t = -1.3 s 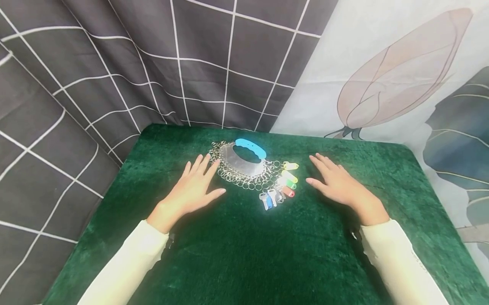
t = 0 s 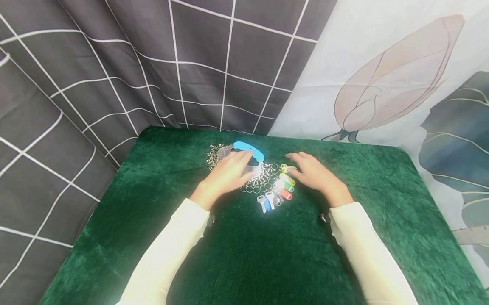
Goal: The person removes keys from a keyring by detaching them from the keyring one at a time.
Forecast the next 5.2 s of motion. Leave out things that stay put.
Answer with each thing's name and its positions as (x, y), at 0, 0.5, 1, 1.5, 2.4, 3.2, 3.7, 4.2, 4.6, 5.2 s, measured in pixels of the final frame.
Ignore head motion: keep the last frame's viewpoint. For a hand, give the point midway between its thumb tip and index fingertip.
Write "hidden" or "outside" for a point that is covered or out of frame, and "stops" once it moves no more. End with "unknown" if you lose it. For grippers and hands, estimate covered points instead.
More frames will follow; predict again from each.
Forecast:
brass key with yellow tag: (285, 169) (284, 167) hidden hidden hidden hidden hidden hidden hidden (276, 165)
left hand: (257, 162) (265, 162) (274, 165) (276, 164) (275, 167) (278, 166) (276, 164) stops
right hand: (290, 163) (287, 167) (283, 169) (284, 171) (285, 169) (283, 166) (282, 170) (281, 169) (281, 169) (281, 165)

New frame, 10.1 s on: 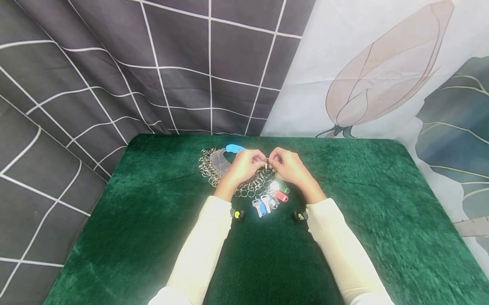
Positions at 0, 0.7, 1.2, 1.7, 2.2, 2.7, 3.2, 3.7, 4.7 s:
brass key with yellow tag: (267, 166) (268, 166) (268, 166) (274, 161) (283, 156) (302, 148) (321, 142) (342, 145) (345, 148)
left hand: (268, 162) (268, 162) (269, 163) (270, 165) (270, 166) (264, 161) (249, 160) (226, 170) (216, 178)

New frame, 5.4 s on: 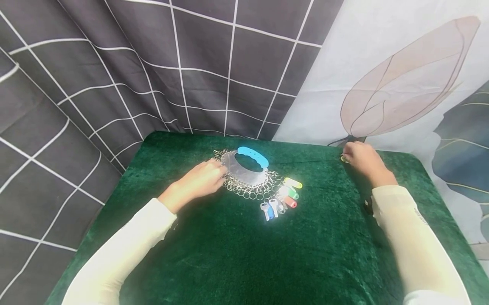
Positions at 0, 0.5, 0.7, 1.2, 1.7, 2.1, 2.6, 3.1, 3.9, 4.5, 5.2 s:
silver key with yellow tag: (293, 183) (293, 183) (293, 183) (293, 183) hidden hidden hidden (286, 180) stops
left hand: (228, 177) (244, 175) (248, 176) (258, 176) (271, 179) (275, 180) stops
right hand: (350, 155) (337, 155) (323, 156) (293, 173) (287, 179) (285, 178) (283, 174) (283, 172) stops

